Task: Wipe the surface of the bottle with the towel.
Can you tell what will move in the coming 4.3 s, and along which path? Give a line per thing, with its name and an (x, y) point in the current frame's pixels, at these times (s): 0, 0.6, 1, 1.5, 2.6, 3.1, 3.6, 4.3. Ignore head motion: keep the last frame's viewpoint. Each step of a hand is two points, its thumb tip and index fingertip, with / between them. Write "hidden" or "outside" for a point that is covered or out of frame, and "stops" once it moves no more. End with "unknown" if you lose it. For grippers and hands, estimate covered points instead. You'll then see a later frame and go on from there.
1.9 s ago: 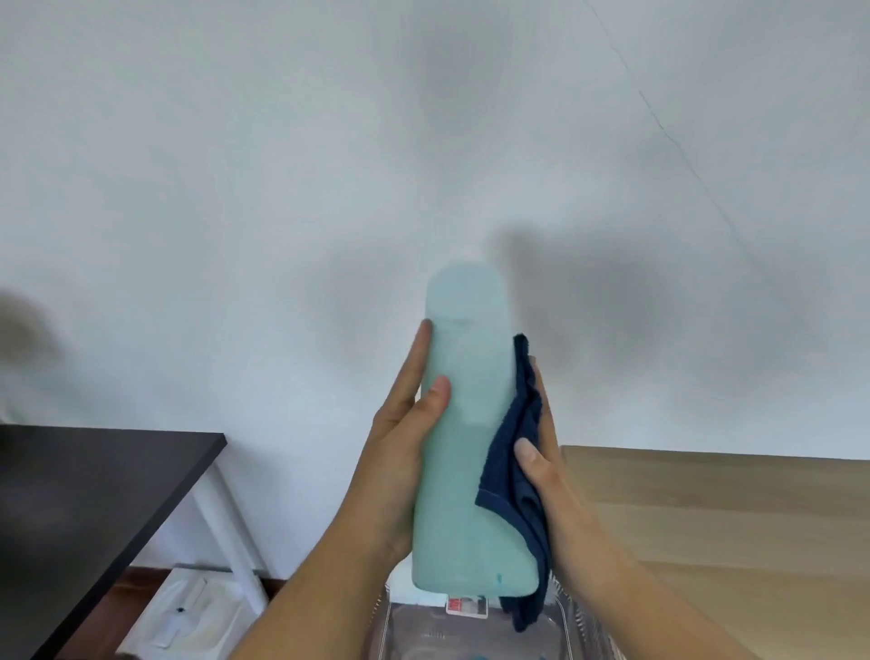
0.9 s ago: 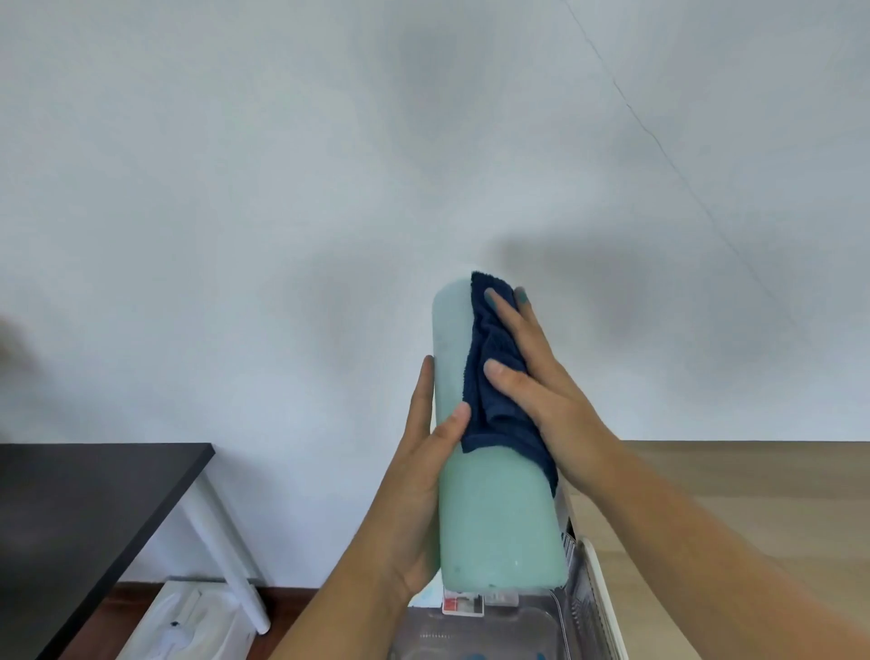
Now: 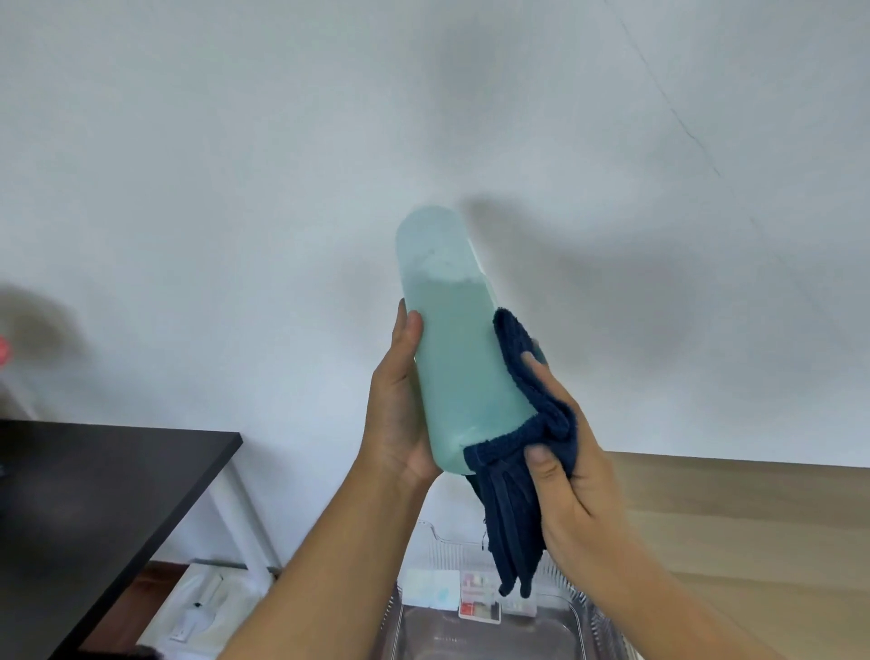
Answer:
translucent bottle of green liquid: (458, 343) (469, 313) (470, 309) (460, 295) (481, 278) (459, 292) (454, 295) (495, 290)
dark blue towel: (527, 446) (537, 421) (542, 424) (511, 401) (555, 411) (528, 421) (527, 432) (539, 424)
left hand: (433, 310)/(459, 307) (446, 295)/(459, 268) (471, 274)/(471, 268) (471, 280)/(464, 255) (477, 244)/(476, 234) (466, 264)/(458, 233) (464, 277)/(446, 232) (500, 276)/(491, 246)
right hand: (515, 435)/(518, 359) (529, 428)/(516, 353) (524, 411)/(533, 338) (487, 427)/(476, 349) (500, 433)/(571, 320) (521, 400)/(515, 332) (488, 451)/(503, 341) (487, 444)/(495, 334)

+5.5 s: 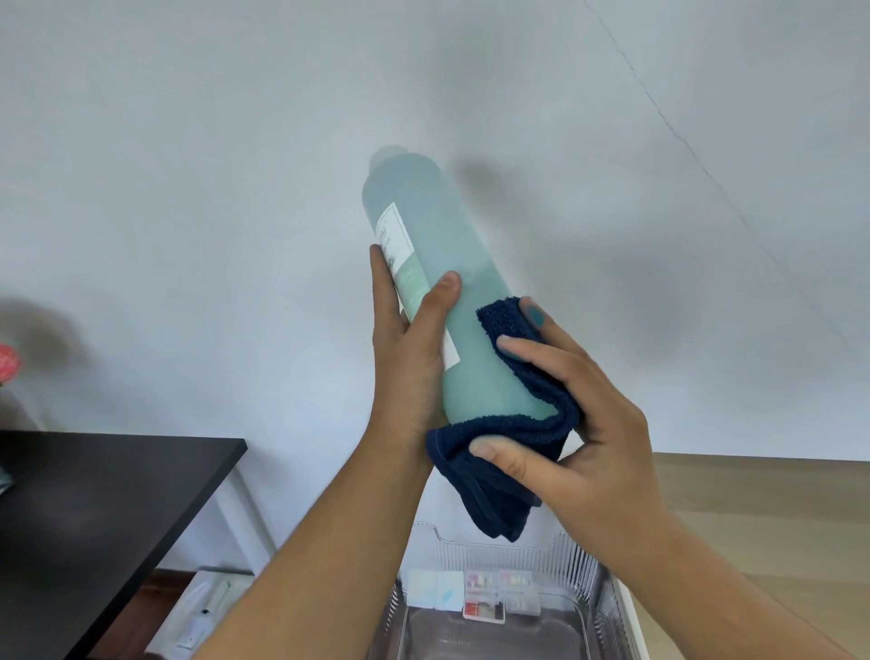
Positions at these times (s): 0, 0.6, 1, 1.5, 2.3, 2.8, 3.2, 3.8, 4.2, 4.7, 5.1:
translucent bottle of green liquid: (451, 288) (450, 297) (463, 308) (470, 325) (495, 301) (489, 299) (483, 326) (507, 357) (481, 399) (513, 430) (510, 456)
dark blue towel: (514, 427) (538, 416) (522, 425) (551, 428) (550, 430) (567, 420) (597, 443) (581, 361) (536, 429) (545, 386) (573, 470)
left hand: (462, 274)/(409, 231) (434, 252)/(444, 255) (456, 273)/(485, 278) (476, 301)/(467, 267) (500, 283)/(504, 261) (488, 283)/(495, 261) (476, 294)/(492, 290) (507, 338)/(497, 289) (477, 372)/(482, 331) (514, 405)/(479, 331) (543, 468)/(488, 369)
right hand: (471, 442)/(496, 340) (491, 423)/(516, 316) (523, 407)/(515, 328) (522, 431)/(505, 319) (516, 430)/(510, 340) (534, 415)/(531, 332) (624, 366)/(602, 322) (542, 346)/(521, 282) (524, 442)/(499, 394) (535, 372)/(515, 321) (565, 385)/(547, 357)

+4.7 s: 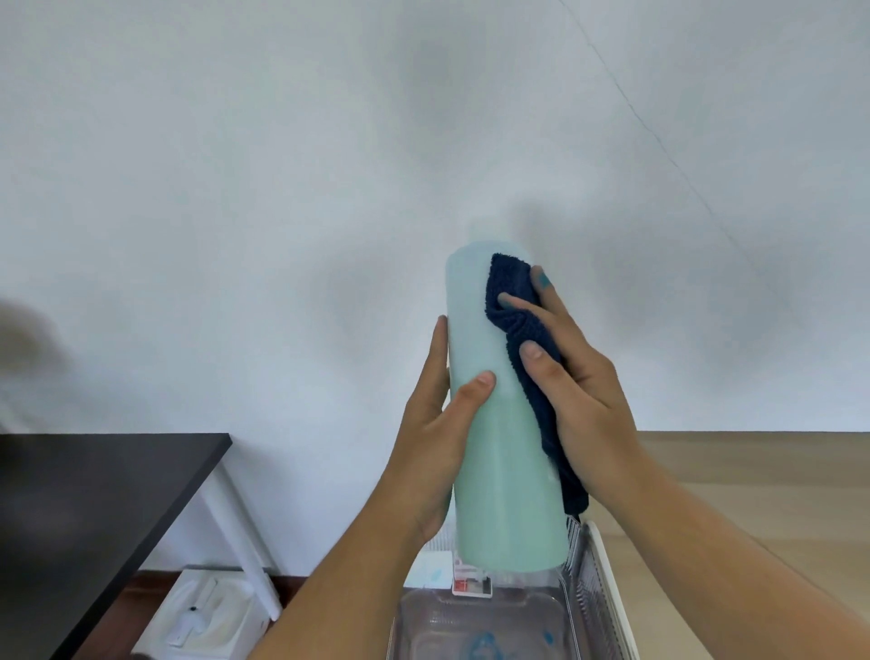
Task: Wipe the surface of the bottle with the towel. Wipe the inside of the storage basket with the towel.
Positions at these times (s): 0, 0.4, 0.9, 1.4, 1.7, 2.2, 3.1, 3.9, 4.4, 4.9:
translucent bottle of green liquid: (499, 401) (496, 426) (432, 499) (424, 540) (421, 539) (414, 549) stops
dark blue towel: (527, 357) (555, 437) (533, 566) (528, 605) (527, 603) (538, 618) outside (537, 641) outside (510, 649)
left hand: (499, 376)/(465, 310) (527, 435)/(474, 346) (458, 527)/(416, 447) (453, 561)/(408, 507) (449, 567)/(404, 506) (406, 571)/(383, 512) (369, 577)/(360, 542) (372, 571)/(360, 541) (370, 570)/(359, 537) (365, 564)/(364, 521)
right hand: (518, 345)/(499, 297) (547, 359)/(529, 333) (532, 512)/(516, 501) (523, 562)/(508, 542) (522, 560)/(507, 539) (528, 568)/(516, 552) outside/(492, 633) (549, 645)/(528, 617) outside outside/(505, 630)

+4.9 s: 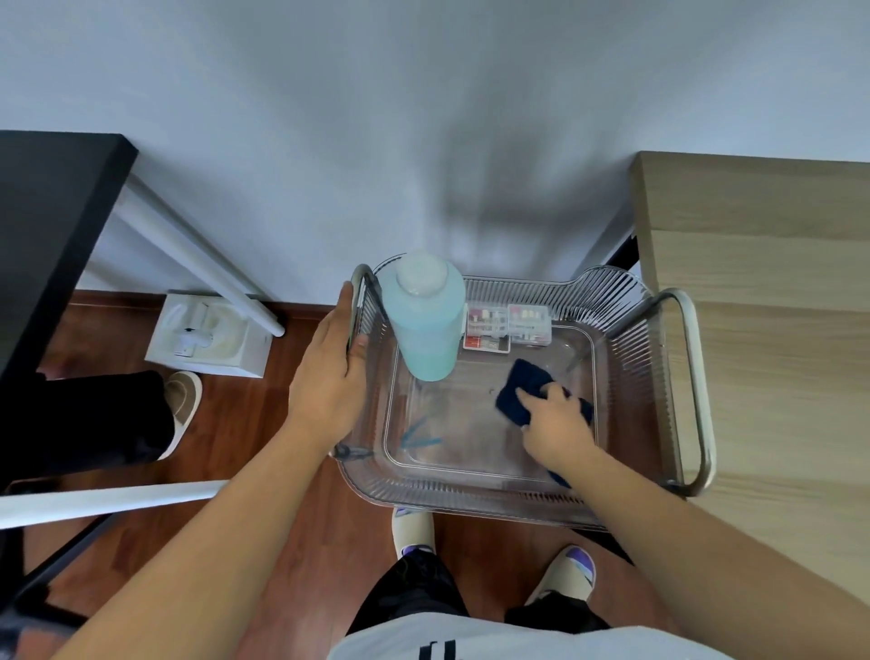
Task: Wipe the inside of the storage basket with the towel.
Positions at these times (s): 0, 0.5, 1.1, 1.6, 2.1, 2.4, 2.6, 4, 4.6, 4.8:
dark blue towel: (525, 400) (419, 431) (525, 469) (393, 457) (487, 469) (405, 445) (498, 431) (460, 455) (437, 456) (471, 454)
right hand: (530, 421)/(520, 382) (425, 450)/(409, 406) (550, 475)/(525, 481) (406, 458)/(386, 456) (512, 465)/(479, 465) (421, 447)/(404, 433) (501, 423)/(478, 409) (489, 454)/(462, 451) (463, 464)/(440, 449) (496, 456)/(472, 448)

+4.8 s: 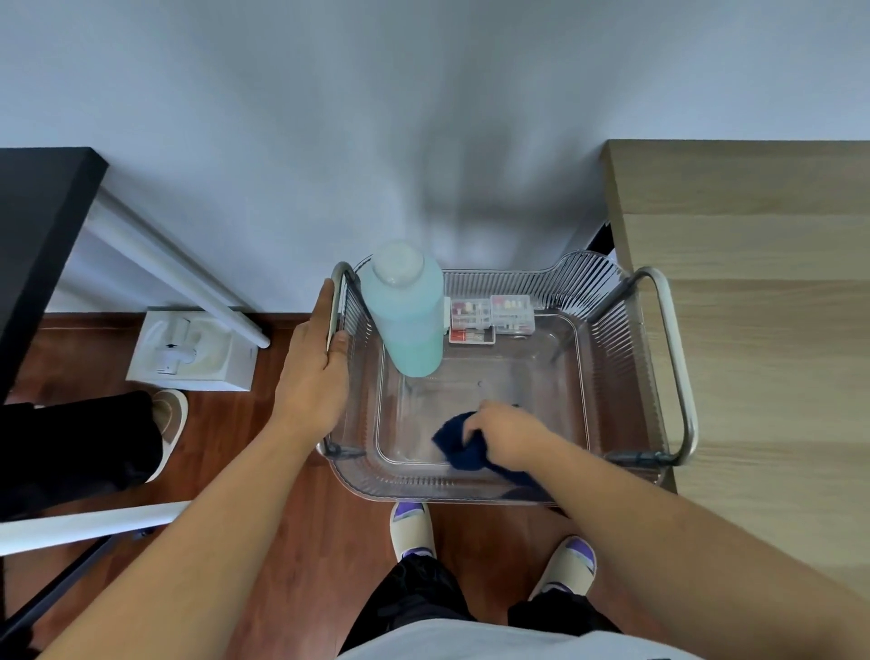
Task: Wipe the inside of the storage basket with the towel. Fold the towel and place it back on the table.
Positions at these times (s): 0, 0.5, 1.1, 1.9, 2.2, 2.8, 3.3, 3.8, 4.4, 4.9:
dark blue towel: (462, 445) (410, 417) (510, 387) (511, 424) (508, 429) hidden hidden hidden outside outside
left hand: (339, 327)/(335, 271) (339, 326)/(334, 271) (344, 327)/(333, 273) (345, 326)/(332, 276) (339, 330)/(311, 285) (710, 313)/(706, 299) outside outside (806, 585)/(786, 554) (783, 438)/(768, 424)
right hand: (487, 444)/(463, 439) (418, 442)/(411, 399) (546, 391)/(513, 392) (523, 432)/(502, 409) (491, 396)/(475, 372) (727, 349)/(709, 305) outside outside outside outside

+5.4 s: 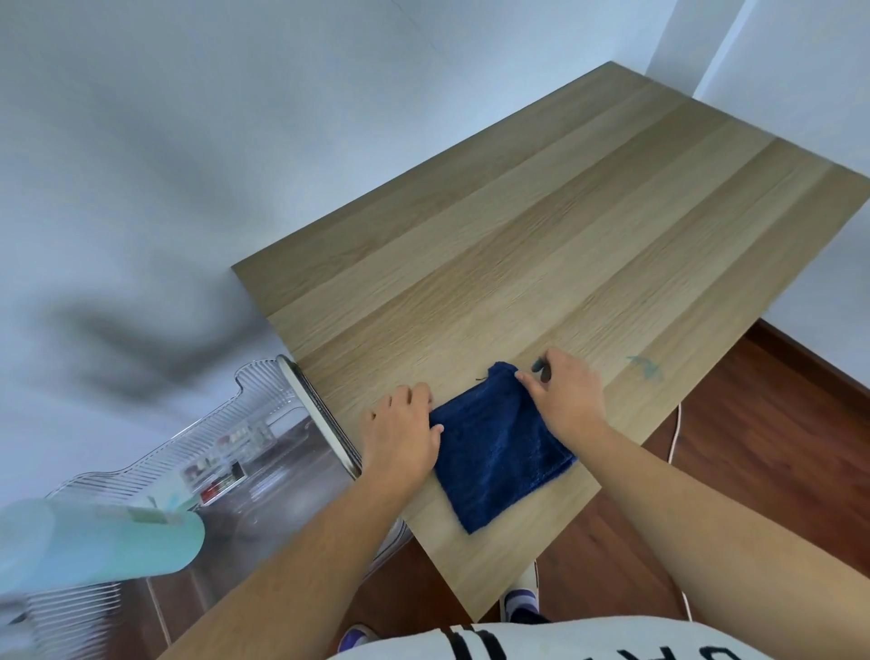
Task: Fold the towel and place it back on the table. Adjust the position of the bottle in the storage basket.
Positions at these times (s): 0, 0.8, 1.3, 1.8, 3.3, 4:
translucent bottle of green liquid: (95, 544) (95, 544) (95, 544) (95, 544) (253, 391) (255, 387)
dark blue towel: (498, 446) (467, 454) (285, 516) stops
left hand: (438, 412)/(430, 393) (494, 498)/(442, 429) (339, 439)/(298, 378) (41, 593)/outside (239, 413)/(203, 356) (238, 553)/(190, 509)
right hand: (517, 368)/(534, 371) (509, 442)/(497, 391) (353, 388)/(335, 348) (98, 556)/(41, 481) (255, 407)/(236, 337) (253, 534)/(241, 476)

